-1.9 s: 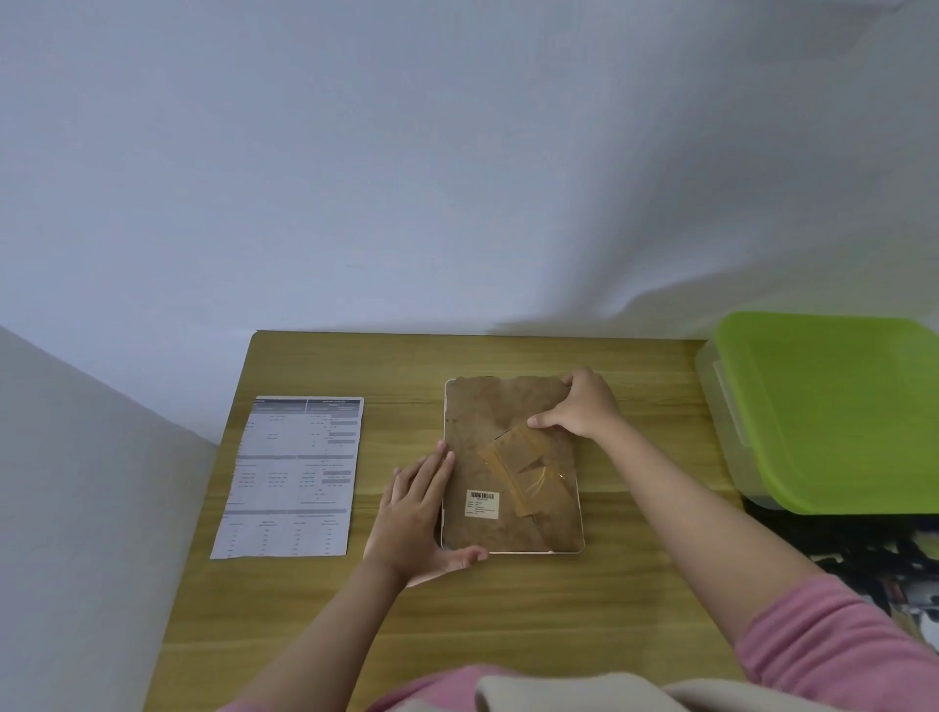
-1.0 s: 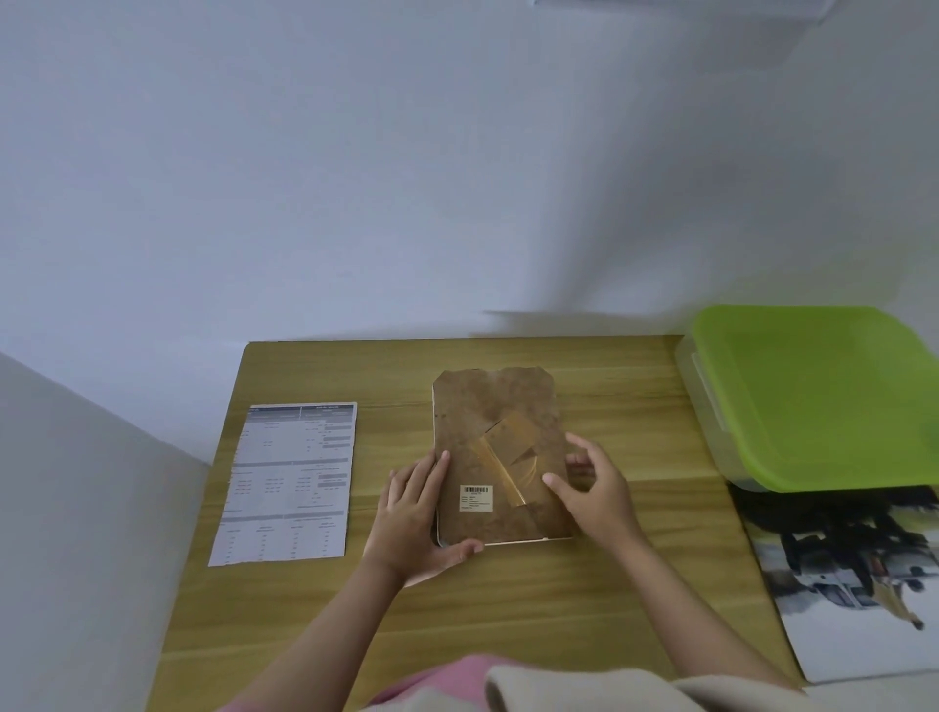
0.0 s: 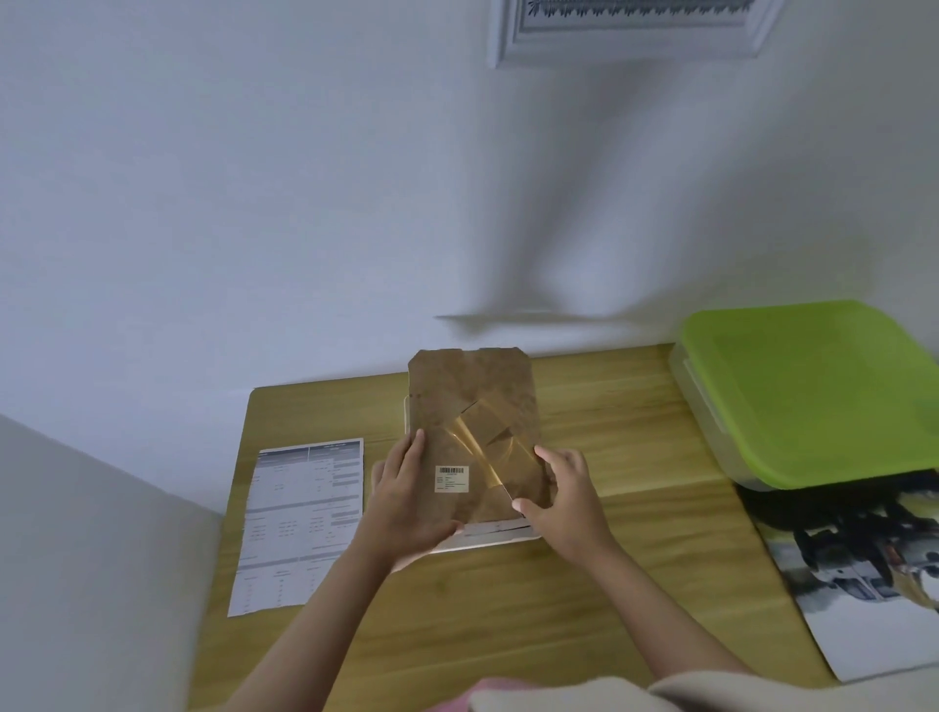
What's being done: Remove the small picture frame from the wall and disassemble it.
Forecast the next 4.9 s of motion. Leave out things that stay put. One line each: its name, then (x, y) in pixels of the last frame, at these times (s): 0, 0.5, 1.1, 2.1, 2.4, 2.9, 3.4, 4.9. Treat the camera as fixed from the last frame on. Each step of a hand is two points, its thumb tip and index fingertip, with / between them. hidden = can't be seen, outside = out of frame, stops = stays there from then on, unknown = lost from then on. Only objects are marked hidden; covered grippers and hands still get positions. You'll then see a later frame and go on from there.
brown backing board: (474, 436) (593, 450) (627, 469) stops
small picture with SPECIFICATION heading: (481, 529) (481, 529) (481, 529) (481, 529) (472, 447) (470, 447) (614, 507) (863, 577)
left hand: (470, 525)/(421, 427) (599, 536)/(537, 443) (630, 548)/(579, 486) (463, 523)/(422, 468) (463, 523)/(421, 469) (460, 516)/(420, 466) (526, 538)/(509, 490) (822, 616)/(782, 561)
right hand: (514, 497)/(539, 441) (640, 508)/(660, 451) (674, 525)/(684, 475) (496, 446)/(516, 417) (496, 454)/(514, 416) (502, 442)/(506, 400) (602, 471)/(607, 425) (869, 554)/(868, 517)

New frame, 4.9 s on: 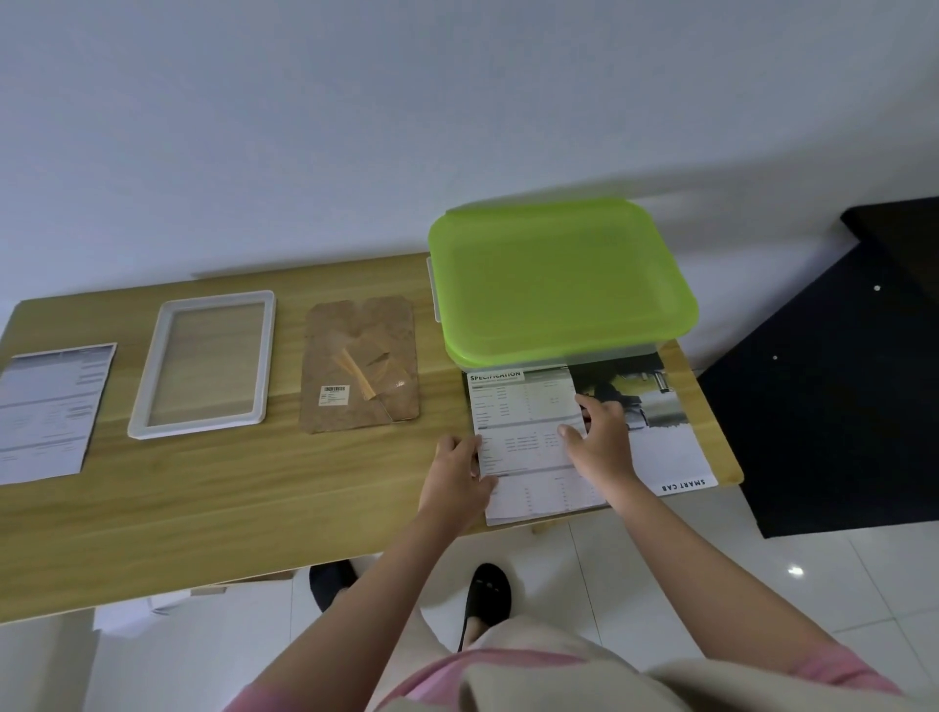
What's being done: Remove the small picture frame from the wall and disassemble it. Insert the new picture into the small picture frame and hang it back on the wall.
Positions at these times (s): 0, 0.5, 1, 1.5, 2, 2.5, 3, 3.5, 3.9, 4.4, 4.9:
brown backing board: (359, 363) (359, 363) (359, 363) (359, 363) (359, 363) (359, 363) (359, 363) (359, 363) (351, 361) (363, 368) (322, 363)
small truck picture with printed tables on the back: (44, 411) (44, 411) (44, 411) (44, 411) (38, 415) (117, 373) (204, 365) stops
left hand: (493, 475)/(478, 433) (456, 477)/(445, 439) (140, 466)/(128, 445) outside outside (49, 405)/(55, 380) (147, 392)/(152, 373) (163, 381)/(161, 360) (286, 381)/(285, 365) (324, 396)/(301, 371) (274, 393)/(247, 360)
right hand: (563, 425)/(577, 395) (544, 421)/(552, 397) (261, 410)/(261, 388) (61, 417)/(78, 390) (88, 406)/(80, 381) (170, 365)/(167, 332) (250, 360)/(249, 342) (261, 351)/(279, 326) (370, 355)/(384, 337) (391, 372)/(420, 347) (350, 370)/(379, 340)

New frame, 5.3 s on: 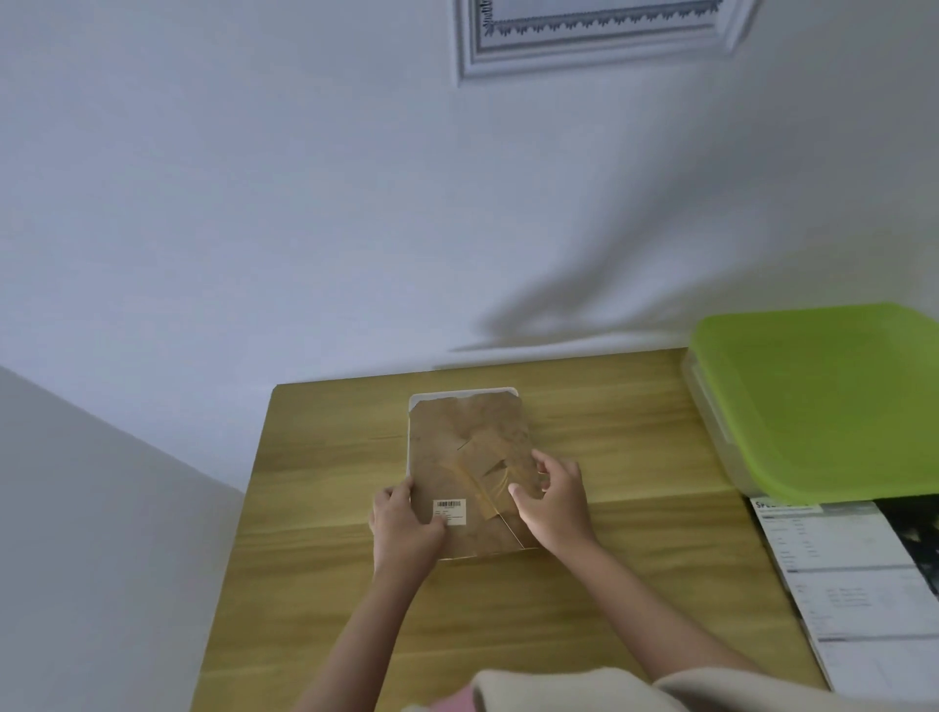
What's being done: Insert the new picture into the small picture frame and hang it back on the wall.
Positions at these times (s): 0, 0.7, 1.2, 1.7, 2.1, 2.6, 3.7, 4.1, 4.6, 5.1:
brown backing board: (474, 473) (469, 464) (472, 465) (472, 464) (479, 468) (460, 415) hidden hidden hidden hidden
small white picture frame: (467, 395) (467, 395) (467, 395) (466, 460) (473, 470) (432, 419) (681, 216) outside outside outside
small truck picture with printed tables on the back: hidden hidden hidden hidden hidden hidden (682, 202) outside outside outside
left hand: (444, 516)/(412, 477) (433, 513)/(414, 472) (430, 518)/(417, 460) (429, 522)/(421, 452) (421, 520)/(423, 461) (440, 490)/(421, 432) (612, 284)/(596, 210) outside unknown
right hand: (512, 485)/(529, 450) (499, 483)/(521, 447) (495, 494)/(503, 396) (495, 490)/(503, 388) (488, 471)/(522, 428) (448, 422)/(455, 360) (855, 198)/(874, 120) outside unknown

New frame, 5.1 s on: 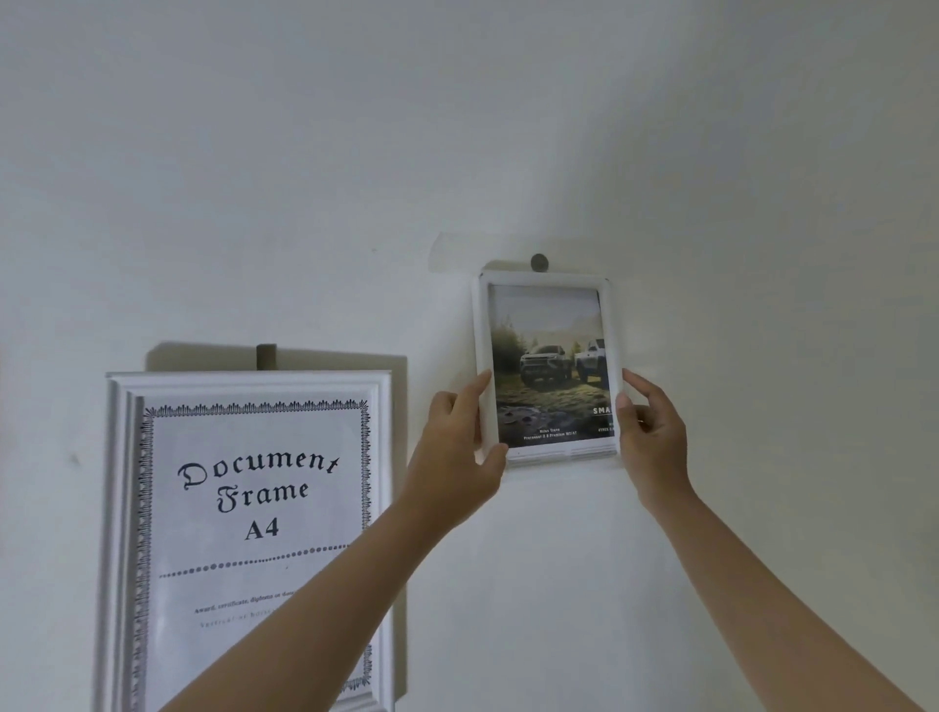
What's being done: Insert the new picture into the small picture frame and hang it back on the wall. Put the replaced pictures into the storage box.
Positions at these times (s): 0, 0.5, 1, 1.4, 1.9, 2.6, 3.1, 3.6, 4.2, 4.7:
left hand: (505, 442)/(489, 365) (511, 540)/(484, 468) outside outside outside outside outside outside outside unknown
right hand: (623, 395)/(622, 372) (635, 455)/(644, 434) outside outside outside outside outside outside outside unknown

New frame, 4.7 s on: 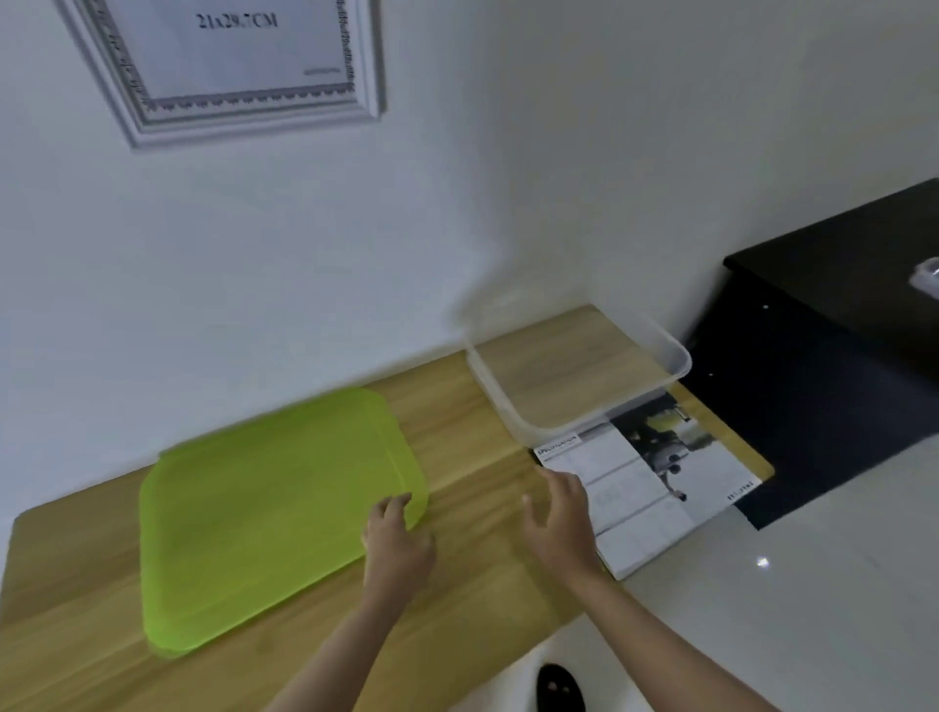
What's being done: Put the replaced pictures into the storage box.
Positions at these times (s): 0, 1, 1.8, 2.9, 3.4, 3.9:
small picture with SPECIFICATION heading: (612, 493) (611, 491) (672, 455) (587, 384) (543, 379) (538, 383)
large Smart Cab car picture: (672, 458) (670, 458) (747, 432) (642, 359) (594, 357) (593, 357)
left hand: (428, 536)/(409, 500) (609, 533)/(591, 509) (661, 484)/(651, 438) (587, 397)/(579, 361) (533, 385)/(527, 366) (529, 373)/(522, 365)
right hand: (523, 498)/(535, 469) (668, 531)/(687, 511) (745, 491)/(793, 465) (650, 400)/(692, 380) (602, 382)/(628, 374) (576, 372)/(581, 365)

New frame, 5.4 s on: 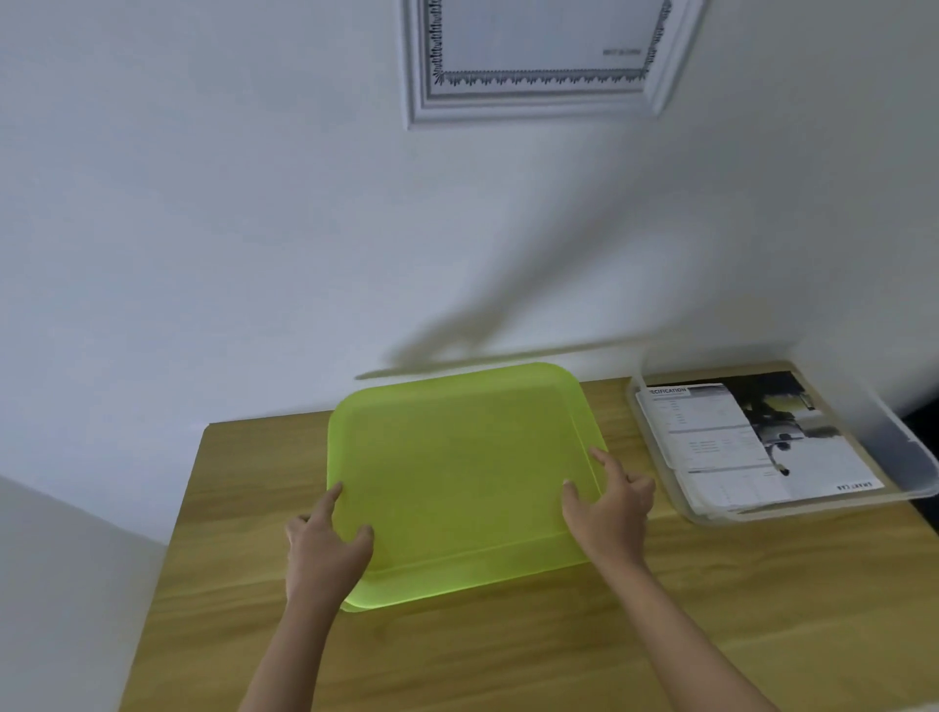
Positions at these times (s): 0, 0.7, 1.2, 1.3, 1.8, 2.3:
green storage box lid: (469, 482) (775, 443) (792, 429) (788, 429) (778, 432) (774, 431)
left hand: (368, 525)/(342, 480) (692, 471)/(646, 426) (731, 448)/(683, 411) (728, 447)/(681, 410) (717, 453)/(675, 415) (712, 464)/(668, 422)
right hand: (568, 482)/(593, 448) (910, 454)/(934, 423) (897, 431)/(910, 408) (893, 431)/(903, 410) (880, 436)/(893, 415) (873, 439)/(888, 418)

